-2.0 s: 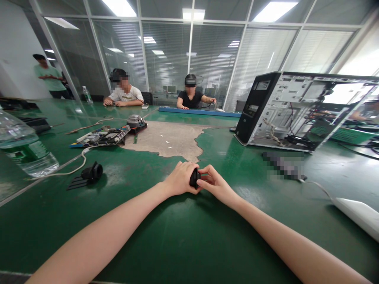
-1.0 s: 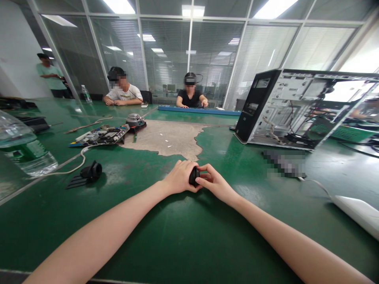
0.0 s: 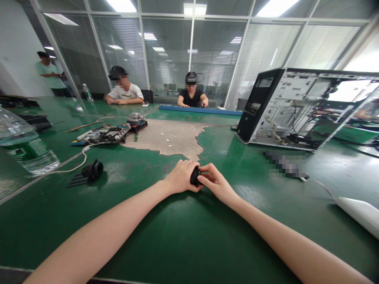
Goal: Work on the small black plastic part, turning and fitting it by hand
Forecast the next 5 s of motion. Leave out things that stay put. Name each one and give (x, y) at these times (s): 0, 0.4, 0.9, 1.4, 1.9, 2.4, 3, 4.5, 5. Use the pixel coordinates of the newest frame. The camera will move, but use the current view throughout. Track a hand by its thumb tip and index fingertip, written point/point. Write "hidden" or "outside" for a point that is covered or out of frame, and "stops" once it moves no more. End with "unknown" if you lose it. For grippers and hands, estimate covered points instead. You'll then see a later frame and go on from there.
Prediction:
black plastic housing: (194, 177) (193, 177) (194, 176) (194, 177) (194, 177) (194, 177) (194, 177) (191, 183) (192, 184)
right hand: (199, 177)/(200, 173) (199, 181)/(201, 174) (199, 180)/(200, 173) (199, 177)/(199, 171) (198, 176)/(199, 172) (198, 177)/(201, 173) (199, 178)/(201, 173) (197, 185)/(196, 175) (197, 186)/(196, 176)

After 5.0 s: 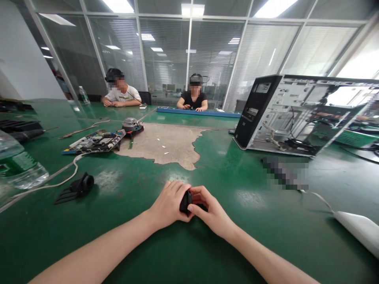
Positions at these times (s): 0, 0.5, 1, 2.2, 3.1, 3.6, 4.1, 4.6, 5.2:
black plastic housing: (184, 203) (185, 197) (187, 185) (189, 187) stops
small black ring nut: (190, 201) (191, 196) (192, 184) (194, 185) (192, 185) (193, 184) (193, 184) (192, 186) (192, 187)
left hand: (189, 209)/(192, 190) (190, 206)/(192, 185) (194, 196)/(193, 178) (194, 196)/(194, 178) (194, 196)/(193, 179) stops
right hand: (189, 206)/(189, 194) (189, 200)/(190, 191) (191, 186)/(192, 182) (194, 185)/(196, 184) (191, 187)/(194, 183) (191, 186)/(195, 182) (191, 187)/(194, 184) (193, 188)/(194, 186) (194, 189)/(194, 186)

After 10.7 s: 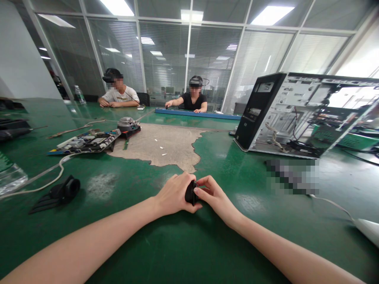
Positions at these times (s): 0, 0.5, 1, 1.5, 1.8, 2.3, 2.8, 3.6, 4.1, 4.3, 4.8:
black plastic housing: (189, 192) (189, 192) (189, 192) (189, 192) (189, 192) (190, 192) (183, 187) (188, 196) stops
small black ring nut: (195, 190) (195, 191) (195, 190) (195, 191) (195, 190) (196, 191) (207, 181) (195, 194) stops
left hand: (198, 206)/(195, 183) (198, 206)/(195, 184) (198, 205)/(196, 184) (198, 204)/(196, 183) (197, 204)/(195, 183) (198, 204)/(195, 183) (192, 198)/(187, 180) (195, 204)/(200, 188) (194, 205)/(196, 186) stops
right hand: (196, 189)/(198, 187) (196, 191)/(199, 189) (196, 192)/(199, 190) (195, 194)/(199, 190) (195, 196)/(198, 189) (195, 198)/(197, 188) (205, 184)/(208, 176) (193, 195)/(196, 192) (195, 202)/(197, 192) (196, 197)/(198, 191) (195, 203)/(199, 193)

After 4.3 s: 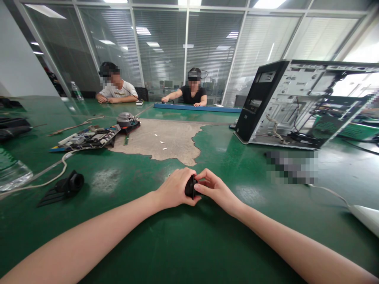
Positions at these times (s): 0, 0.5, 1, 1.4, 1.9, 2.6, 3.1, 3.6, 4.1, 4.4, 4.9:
left hand: (197, 198)/(197, 178) (196, 197)/(197, 179) (198, 199)/(196, 178) (199, 201)/(197, 178) (199, 201)/(196, 178) (201, 209)/(196, 178) (200, 215)/(199, 175) (198, 202)/(200, 172) (195, 198)/(198, 177) stops

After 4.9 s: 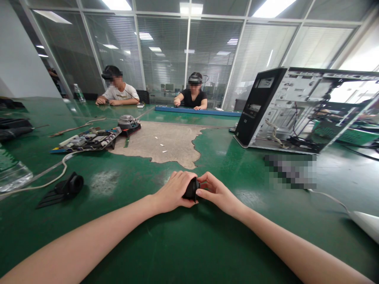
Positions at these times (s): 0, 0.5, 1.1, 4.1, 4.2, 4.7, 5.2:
black plastic housing: (190, 190) (190, 190) (190, 190) (190, 206) (187, 205) (186, 206) (187, 209)
small black ring nut: (197, 188) (198, 188) (198, 188) (197, 208) (196, 206) stops
left hand: (194, 203)/(198, 179) (194, 201)/(199, 179) (195, 201)/(198, 180) (195, 219)/(201, 205) (194, 219)/(200, 205) (193, 219)/(199, 198) (193, 221)/(195, 196)
right hand: (198, 193)/(199, 185) (197, 191)/(198, 183) (197, 190)/(197, 182) (272, 135)/(272, 141) (215, 163)/(214, 164) (193, 206)/(193, 201) (194, 211)/(196, 203)

